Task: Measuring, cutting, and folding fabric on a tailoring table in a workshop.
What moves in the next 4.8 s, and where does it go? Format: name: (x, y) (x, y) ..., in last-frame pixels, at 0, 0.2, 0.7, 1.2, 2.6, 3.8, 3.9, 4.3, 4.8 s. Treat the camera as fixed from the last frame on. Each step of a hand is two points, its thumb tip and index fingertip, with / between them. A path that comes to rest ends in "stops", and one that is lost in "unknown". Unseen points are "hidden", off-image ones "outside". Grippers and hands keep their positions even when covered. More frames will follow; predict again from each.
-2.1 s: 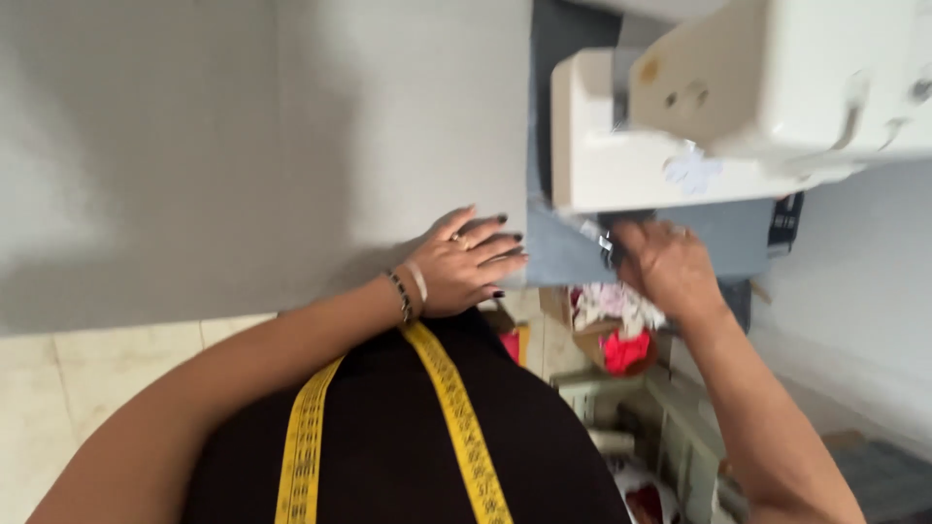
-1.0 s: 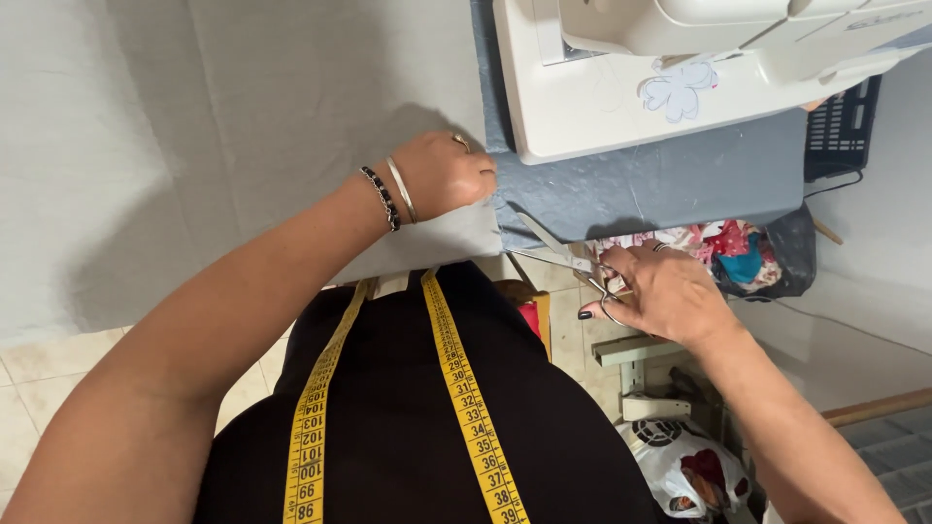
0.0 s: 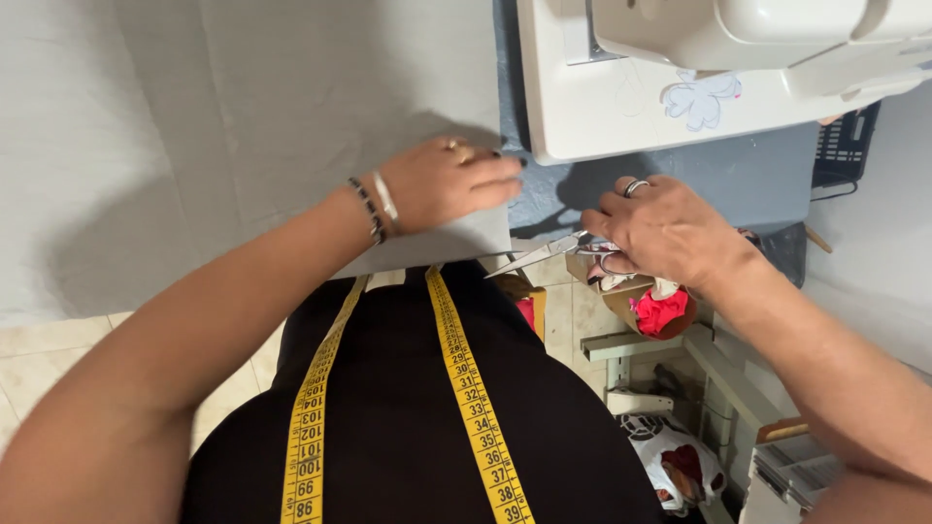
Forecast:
metal scissors: (561, 247) (556, 246) (558, 243) (538, 251) (469, 262) (443, 267) (446, 268) (396, 275) (375, 279)
left hand: (495, 192)/(499, 188) (458, 237)/(489, 224) (451, 239)/(490, 228) (451, 240)/(489, 230) (454, 238)/(488, 227) (351, 244)/(387, 236) stops
right hand: (604, 267)/(605, 223) (598, 263)/(597, 225) (598, 249)/(608, 230) (573, 270)/(576, 234) (492, 282)/(504, 244) (464, 291)/(481, 257) (464, 285)/(483, 258) (417, 298)/(435, 261) (401, 296)/(418, 268)

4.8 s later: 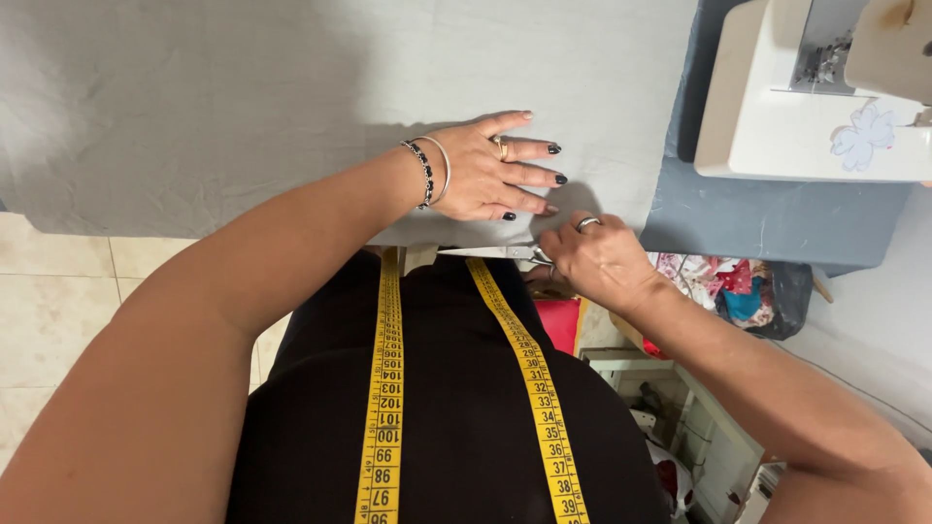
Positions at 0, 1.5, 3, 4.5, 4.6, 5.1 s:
metal scissors: (514, 252) (421, 252) (347, 254) (178, 248) (178, 256) (151, 253)
left hand: (511, 214)/(547, 209) (390, 206)/(432, 205) (279, 208)/(320, 202) (255, 206)/(299, 200) (253, 206)/(296, 200) (220, 207)/(274, 202)
right hand: (536, 273)/(562, 248) (446, 284)/(470, 246) (370, 282)/(395, 250) (210, 271)/(238, 245) (212, 270)/(234, 250) (184, 286)/(203, 238)

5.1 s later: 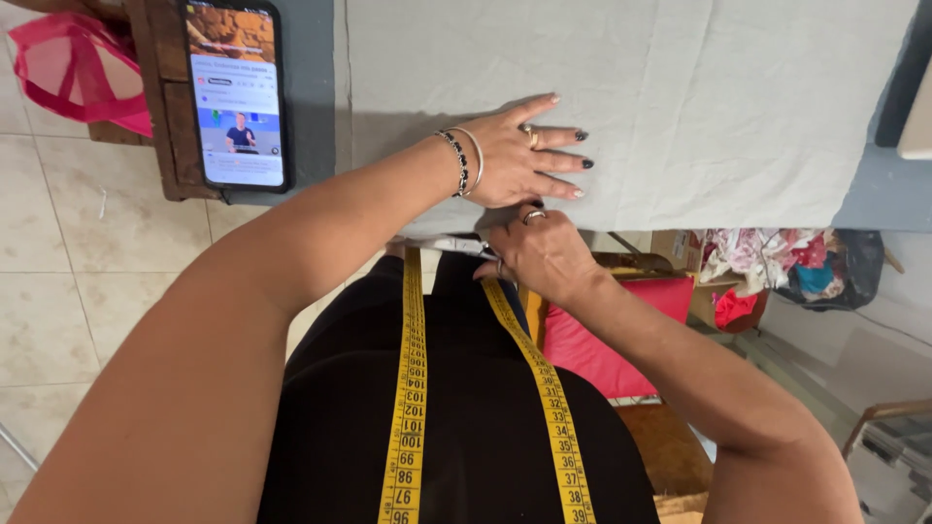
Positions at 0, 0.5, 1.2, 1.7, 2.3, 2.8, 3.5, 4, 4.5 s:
metal scissors: (466, 246) (432, 239) (471, 268) (759, 265) (883, 198) stops
grey fabric piece: (612, 99) (612, 99) (612, 99) (612, 99) (612, 99) (639, 62) (660, 43) (631, 41) (684, 64)
left hand: (531, 205)/(573, 199) (433, 201)/(479, 181) (403, 222)/(447, 192) (388, 207)/(407, 192) (406, 198)/(416, 181) (363, 204)/(384, 185) (347, 115)/(352, 120) outside/(335, 5) (281, 146)/(289, 124)
right hand: (477, 274)/(502, 233) (442, 280)/(489, 246) (484, 310)/(509, 294) (746, 285)/(740, 298) (812, 212)/(809, 192) (731, 217)/(722, 206) (677, 208)/(691, 165) (867, 125)/(872, 102) outside

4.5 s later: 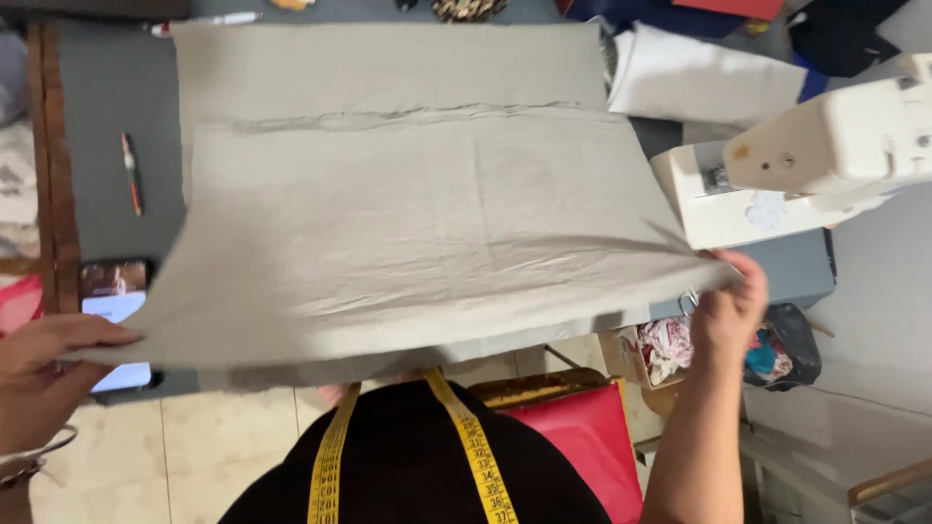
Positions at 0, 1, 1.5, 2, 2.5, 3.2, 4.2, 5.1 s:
grey fabric piece: (422, 240) (405, 259) (405, 258) (405, 255) (405, 255) (410, 258) (286, 268) (289, 261)
left hand: (118, 357)/(127, 339) (172, 232)/(162, 259) (184, 216)/(158, 245) (408, 272)/(415, 233) (255, 213)/(201, 172) (203, 341)/(226, 308) (132, 286)/(179, 283) (293, 311)/(287, 275)
right hand: (702, 286)/(712, 255) (622, 221)/(624, 235) (605, 205)/(626, 230) (413, 264)/(422, 218) (564, 211)/(600, 180) (582, 293)/(572, 306) (203, 389)/(179, 344) (386, 269)/(390, 261)

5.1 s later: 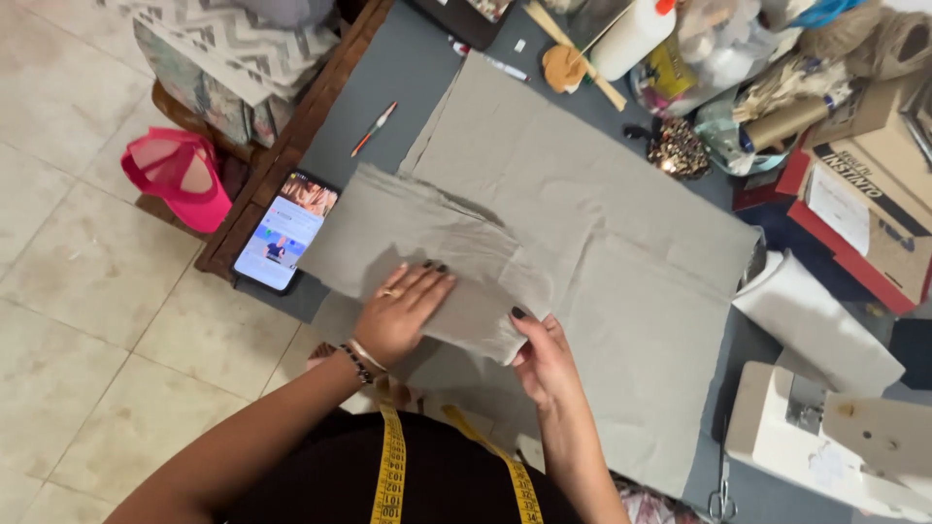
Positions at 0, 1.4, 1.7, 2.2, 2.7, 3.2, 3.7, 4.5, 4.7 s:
grey fabric piece: (430, 262) (390, 56) (377, 81) (384, 73) stops
grey fabric piece: (597, 284) (597, 284) (597, 284) (597, 284) (568, 299) (575, 390) outside (591, 323) (553, 351)
left hand: (436, 311)/(454, 282) (330, 33)/(341, 44) (362, 155)/(397, 124) (390, 288)/(388, 236) (396, 259)/(379, 259) (242, 197)/(251, 170) (79, 240)/(91, 211) (337, 319)/(349, 319) (323, 352)/(333, 348)
right hand: (516, 321)/(516, 315) (505, 328)/(509, 310) (500, 416)/(504, 400) (691, 442)/(712, 439) (706, 386)/(711, 389) outside outside (752, 508)/(764, 504) (728, 522)/(737, 515)

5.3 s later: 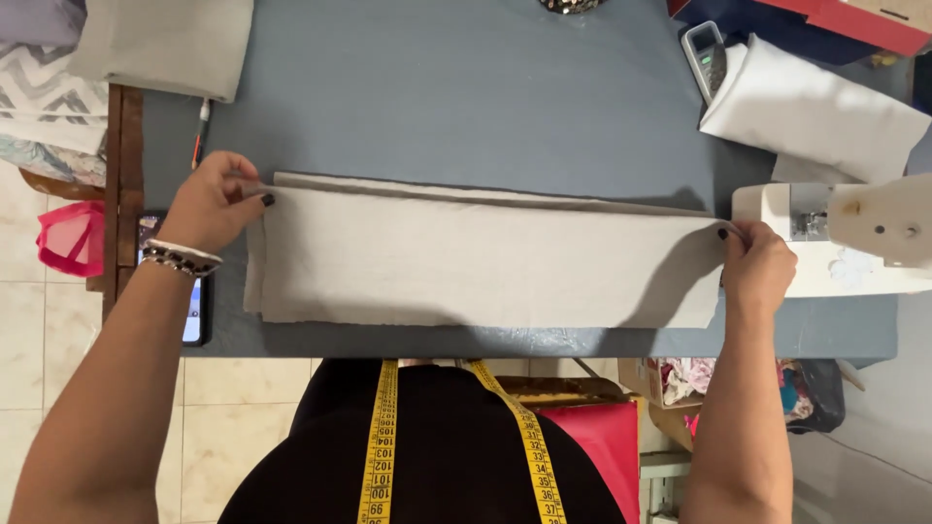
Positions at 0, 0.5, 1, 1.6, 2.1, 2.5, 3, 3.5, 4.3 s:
grey fabric piece: (488, 259) (475, 247) (475, 247) (373, 275) (449, 252) (466, 258) (452, 268) (574, 216) (782, 87)
left hand: (259, 199)/(250, 182) (436, 260)/(441, 220) (316, 219)/(261, 165) (178, 275)/(169, 245) (530, 274)/(516, 200) (418, 296)/(415, 237) (354, 277)/(339, 251) (485, 238)/(489, 184) (468, 215)/(449, 138)
right hand: (732, 232)/(732, 225) (502, 244)/(505, 207) (633, 248)/(668, 210) (417, 278)/(424, 220) (579, 241)/(518, 235) (554, 286)/(563, 257) (543, 275)/(572, 259) (677, 244)/(674, 219) (609, 220)/(595, 160)

